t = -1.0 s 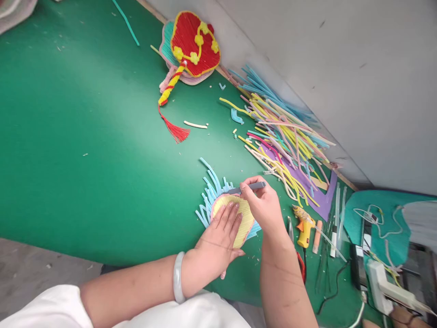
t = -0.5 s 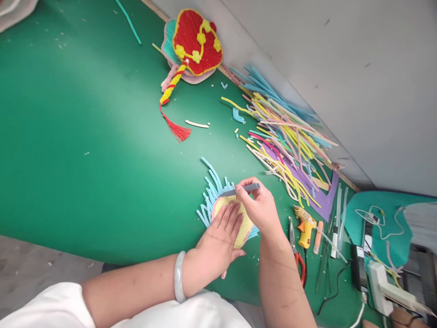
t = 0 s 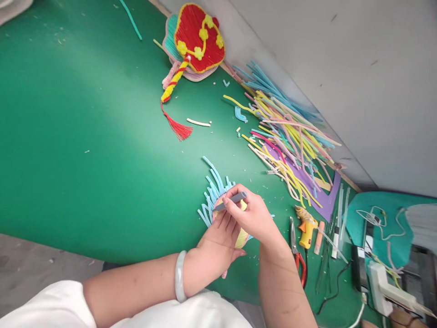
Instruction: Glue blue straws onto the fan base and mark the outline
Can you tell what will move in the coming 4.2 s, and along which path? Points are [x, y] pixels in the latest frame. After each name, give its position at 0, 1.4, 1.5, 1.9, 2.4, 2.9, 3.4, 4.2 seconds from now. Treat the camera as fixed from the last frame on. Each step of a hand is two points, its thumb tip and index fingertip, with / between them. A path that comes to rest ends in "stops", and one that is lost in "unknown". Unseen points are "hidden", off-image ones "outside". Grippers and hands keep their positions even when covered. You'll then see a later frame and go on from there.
dark gray marking pen: [230, 201] [234, 193] [236, 192] [257, 203] [297, 266] [258, 251] [225, 218] [226, 218]
left hand: [245, 251]/[239, 215] [246, 253]/[241, 213] [245, 252]/[241, 213] [246, 253]/[242, 214] [242, 234]/[238, 220] [211, 221]/[225, 209] [202, 228]/[216, 214] [200, 221]/[209, 219]
right hand: [225, 201]/[226, 203] [230, 190]/[233, 195] [231, 189]/[234, 193] [254, 199]/[255, 200] [296, 261]/[294, 258] [246, 257]/[248, 243] [227, 231]/[216, 216] [225, 229]/[215, 217]

